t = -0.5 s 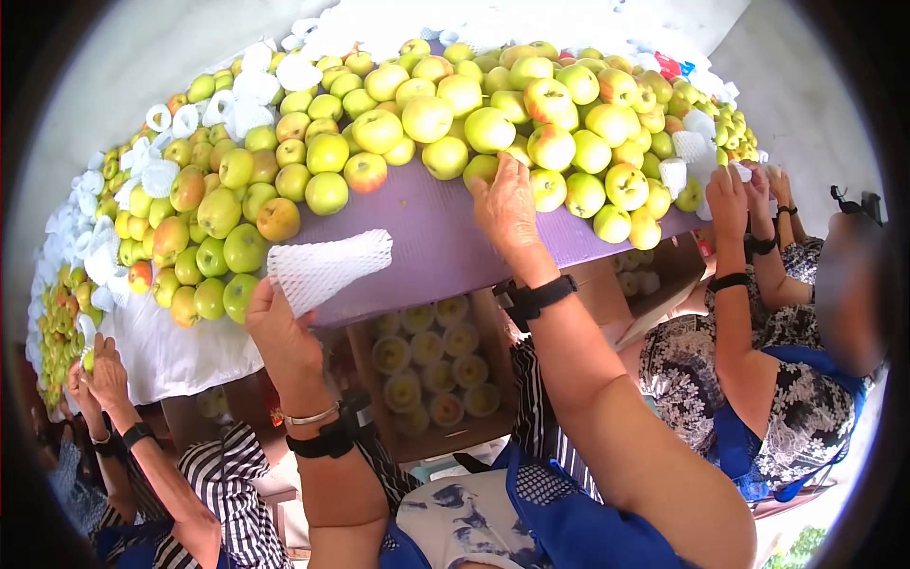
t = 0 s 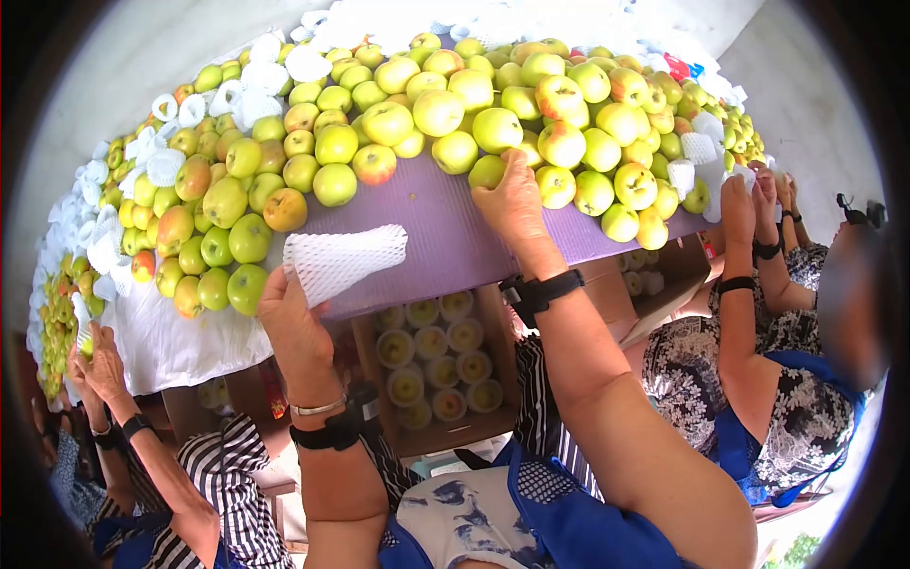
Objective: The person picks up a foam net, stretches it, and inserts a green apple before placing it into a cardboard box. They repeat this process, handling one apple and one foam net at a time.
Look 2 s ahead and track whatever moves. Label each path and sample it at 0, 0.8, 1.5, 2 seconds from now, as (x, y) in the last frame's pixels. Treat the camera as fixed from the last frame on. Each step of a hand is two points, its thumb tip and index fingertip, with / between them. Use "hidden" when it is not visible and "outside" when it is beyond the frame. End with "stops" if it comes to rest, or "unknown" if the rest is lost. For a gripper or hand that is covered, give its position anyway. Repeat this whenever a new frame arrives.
white foam net sleeve: (343, 260) (312, 258) (319, 254) (310, 256)
green apple: (489, 175) (410, 216) (420, 214) (427, 242)
left hand: (293, 261)/(302, 252) (301, 257)/(297, 261) (313, 253)/(302, 259) (302, 252)/(295, 256)
right hand: (481, 188)/(505, 158) (442, 222)/(399, 196) (417, 235)/(421, 197) (424, 244)/(423, 218)

